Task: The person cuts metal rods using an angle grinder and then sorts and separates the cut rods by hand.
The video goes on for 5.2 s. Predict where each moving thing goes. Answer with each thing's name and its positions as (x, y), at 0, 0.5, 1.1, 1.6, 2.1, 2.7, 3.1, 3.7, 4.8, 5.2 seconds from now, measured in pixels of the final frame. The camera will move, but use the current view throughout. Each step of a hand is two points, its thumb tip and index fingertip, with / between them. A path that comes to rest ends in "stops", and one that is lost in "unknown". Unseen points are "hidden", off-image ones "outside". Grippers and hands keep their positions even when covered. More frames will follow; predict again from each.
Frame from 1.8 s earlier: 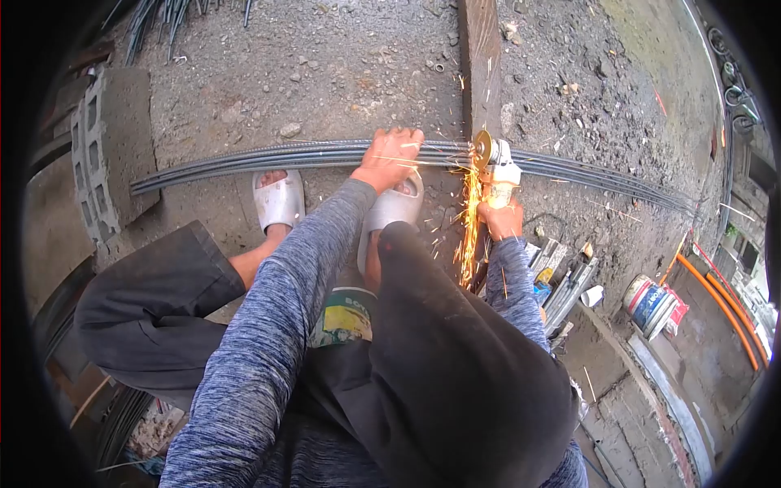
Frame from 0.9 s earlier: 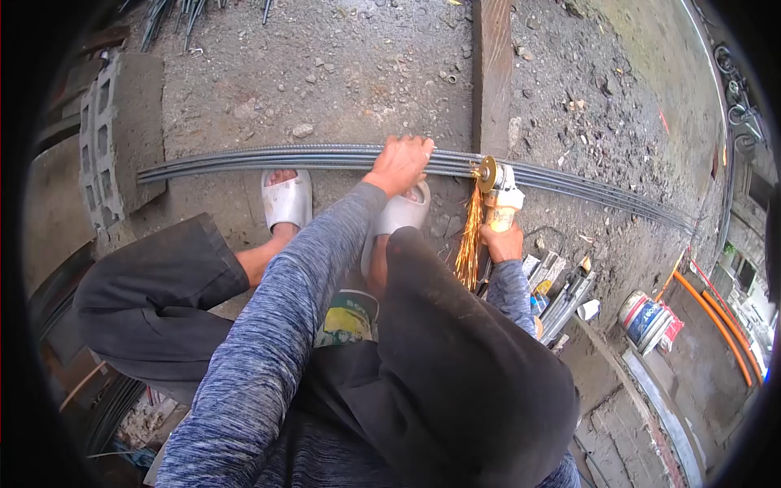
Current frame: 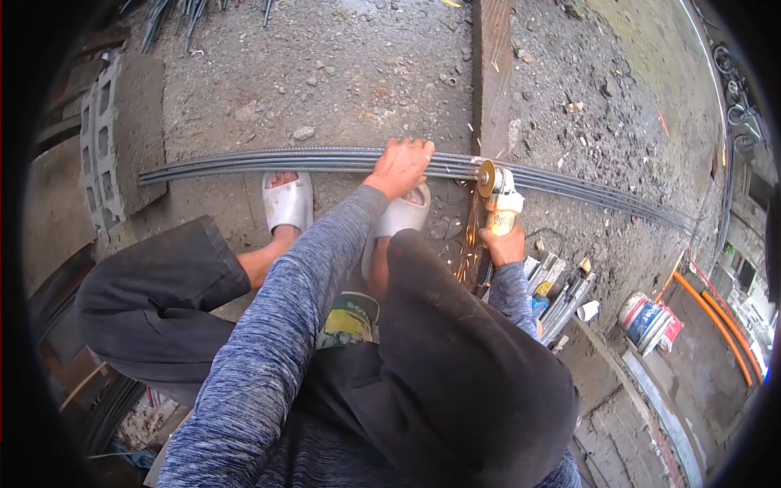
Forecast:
yellow angle grinder: (503, 205) (503, 200) (503, 200) (501, 209) (505, 193) (503, 208) (502, 209) (506, 190) (543, 233) (564, 244)
left hand: (420, 175)/(425, 153) (420, 177)/(424, 154) (420, 177)/(425, 154) (420, 177)/(424, 154) (419, 177)/(424, 155) (420, 176)/(424, 154) (420, 177)/(425, 154) (421, 177)/(425, 154) (460, 253)/(459, 236) (487, 263)/(487, 255)
right hand: (484, 230)/(495, 225) (484, 224)/(495, 219) (485, 224)/(493, 219) (480, 232)/(492, 229) (485, 216)/(494, 212) (483, 231)/(493, 226) (482, 232)/(491, 229) (485, 214)/(495, 212) (522, 237)/(516, 235) (563, 232)/(552, 226)

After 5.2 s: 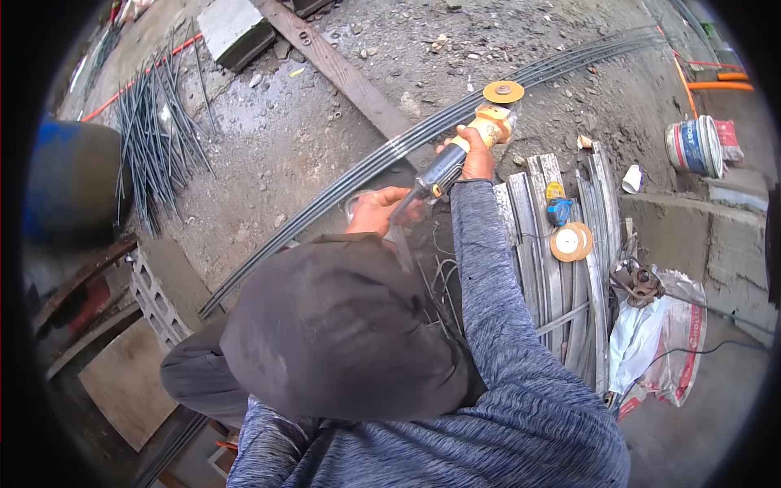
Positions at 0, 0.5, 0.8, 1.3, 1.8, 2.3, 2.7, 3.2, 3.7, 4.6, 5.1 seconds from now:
yellow angle grinder: (480, 134) (485, 149) (496, 143) (534, 168) (510, 207) (515, 254) (544, 296) (550, 312) (544, 313) (538, 304) hidden
left hand: (414, 201)/(417, 197) (406, 217)/(403, 216) (358, 218)/(362, 216) (161, 257)/(165, 257) (160, 281)/(161, 282) (160, 285)/(162, 288) (160, 282)/(161, 284) (160, 281)/(161, 288) (163, 285)/(163, 290) (169, 286)/(172, 287) (168, 283)/(171, 284)
right hand: (462, 127)/(461, 132) (464, 136)/(465, 139) (474, 136)/(476, 138) (511, 186)/(547, 174) (503, 225)/(539, 207) (502, 274)/(522, 263) (527, 303)/(529, 296) (545, 310)/(532, 311) (545, 304)/(533, 301) (522, 286)/(533, 296) (581, 161)/(591, 143)

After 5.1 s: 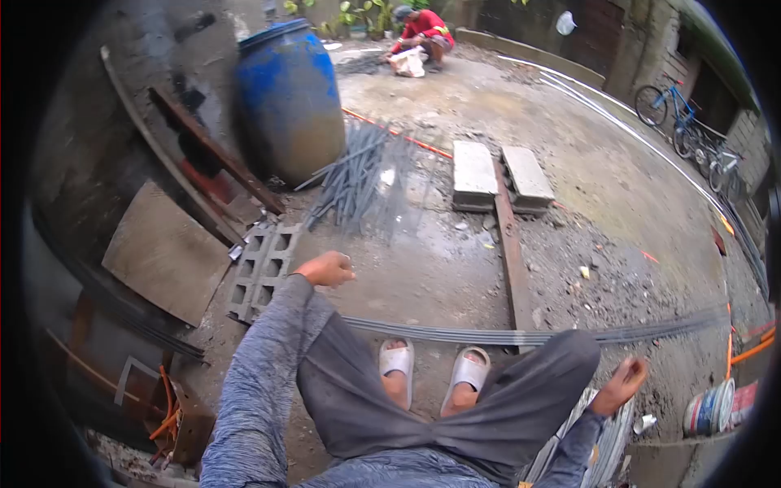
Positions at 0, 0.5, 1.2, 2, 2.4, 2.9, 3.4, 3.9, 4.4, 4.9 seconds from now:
left hand: (353, 276)/(347, 277) (362, 276)/(354, 270) (320, 287)/(313, 290) (310, 285)/(306, 288) (313, 285)/(309, 288) stops
right hand: (627, 363)/(634, 358) (463, 349)/(468, 326) (468, 349)/(472, 322) (483, 323)/(487, 302) (501, 324)/(505, 298) (511, 333)/(516, 306) (515, 336)/(521, 309) (516, 336)/(522, 308) (511, 333)/(516, 306) (506, 330)/(511, 302)

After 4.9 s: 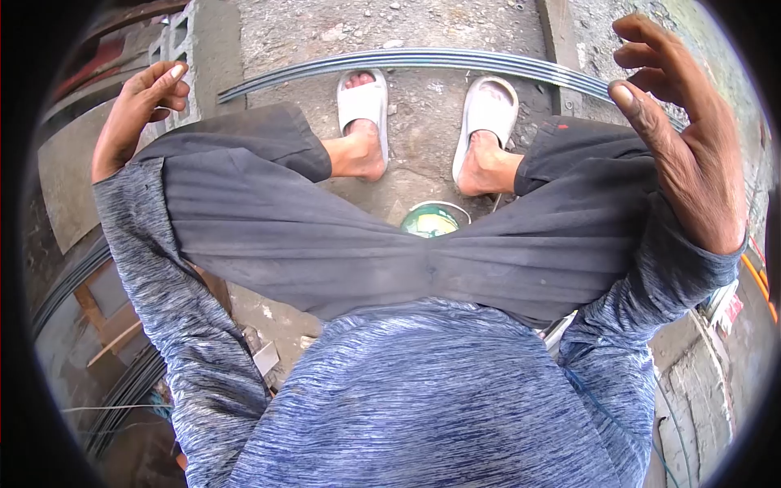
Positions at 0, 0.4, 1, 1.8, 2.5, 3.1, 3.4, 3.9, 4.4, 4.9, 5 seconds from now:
thin steel rod: hidden hidden hidden (451, 56) (454, 36) (475, 53) (475, 38) (439, 39) stops
left hand: (179, 66)/(186, 70) (180, 65)/(186, 71) (171, 33)/(178, 30) (346, 58)/(341, 62) (342, 38)/(334, 37) (317, 59)/(289, 79) (322, 43)/(291, 70) (327, 46)/(304, 67) (328, 52)/(305, 70) (330, 45)/(305, 64) (330, 38)/(304, 56)
right hand: (614, 90)/(621, 26) (615, 94)/(621, 31) (717, 115)/(715, 86) (579, 77)/(586, 84) (587, 72)/(598, 74) (599, 82)/(608, 91) (581, 58)/(589, 69) (565, 61)/(579, 49) (555, 54)/(579, 41) (551, 62)/(577, 42) (550, 62)/(577, 41)

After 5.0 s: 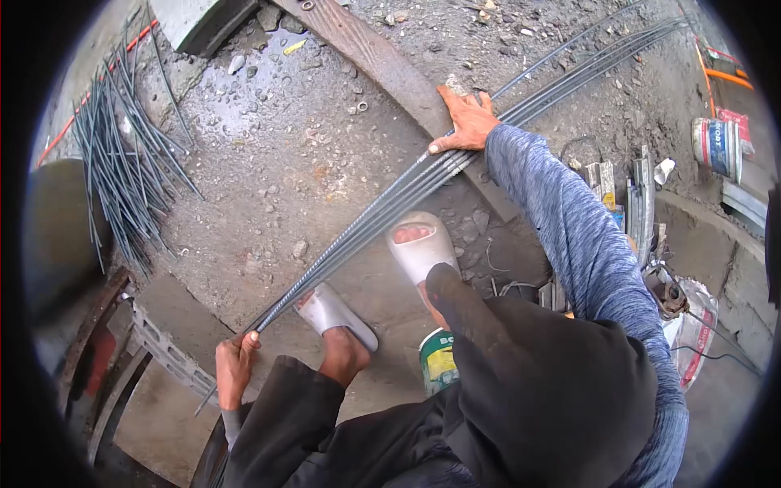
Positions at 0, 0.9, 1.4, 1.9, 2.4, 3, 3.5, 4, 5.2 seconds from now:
thin steel rod: (318, 260) (300, 261) (275, 280) (95, 246) hidden hidden hidden hidden hidden
thin steel rod: hidden hidden hidden hidden hidden (341, 244) (338, 244) (340, 244) (309, 266)
left hand: (255, 332)/(253, 351) (237, 330)/(235, 334) (268, 355)/(281, 363) (83, 236)/(85, 240) (293, 296)/(280, 290) (289, 292)/(284, 290) (282, 298)/(276, 298) (286, 293)/(283, 302) (258, 329)/(246, 357)
right hand: (431, 152)/(440, 88) (423, 124)/(439, 87) (433, 123)/(444, 86) (435, 122)/(447, 85) (441, 121)/(452, 86) (466, 136)/(473, 111) (469, 134)/(469, 108) (463, 144)/(464, 110) (454, 143)/(462, 114)

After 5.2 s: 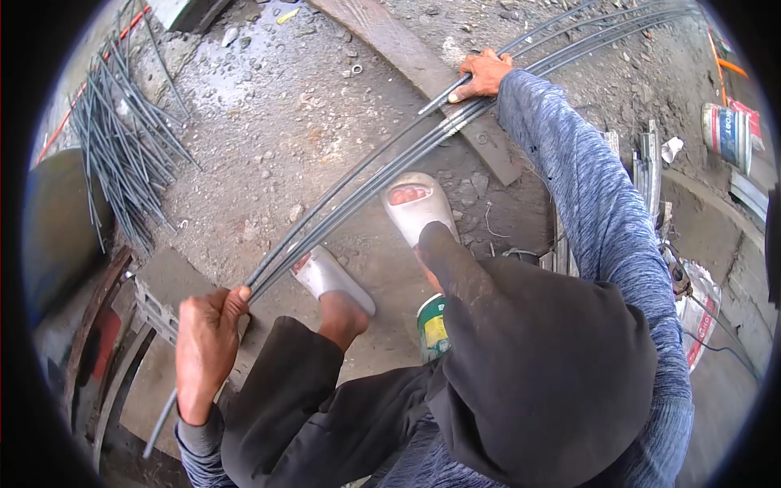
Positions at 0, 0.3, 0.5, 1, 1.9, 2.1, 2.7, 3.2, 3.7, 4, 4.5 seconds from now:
thin steel rod: (299, 226) (259, 236) (289, 234) (315, 226) (223, 219) (167, 239) hidden hidden hidden hidden hidden
thin steel rod: hidden hidden hidden hidden hidden hidden (297, 247) (336, 207) (333, 204) (335, 207) (339, 203)
left hand: (245, 289)/(234, 318) (223, 286)/(204, 313) (248, 284)/(240, 301) (276, 278)/(270, 292) (235, 270)/(252, 284) (147, 212)/(165, 219) (308, 262)/(294, 250) (302, 250)/(296, 250) (286, 251)/(283, 254) (291, 249)/(292, 261) (294, 252)/(291, 267)
right hand: (451, 104)/(461, 76) (453, 105)/(464, 81) (453, 105)/(464, 79) (454, 104)/(466, 79) (464, 104)/(470, 76) (466, 103)/(471, 75) (468, 97)/(470, 64) (468, 111)/(471, 64) (466, 113)/(466, 69) (464, 111)/(464, 68) (458, 111)/(467, 71)

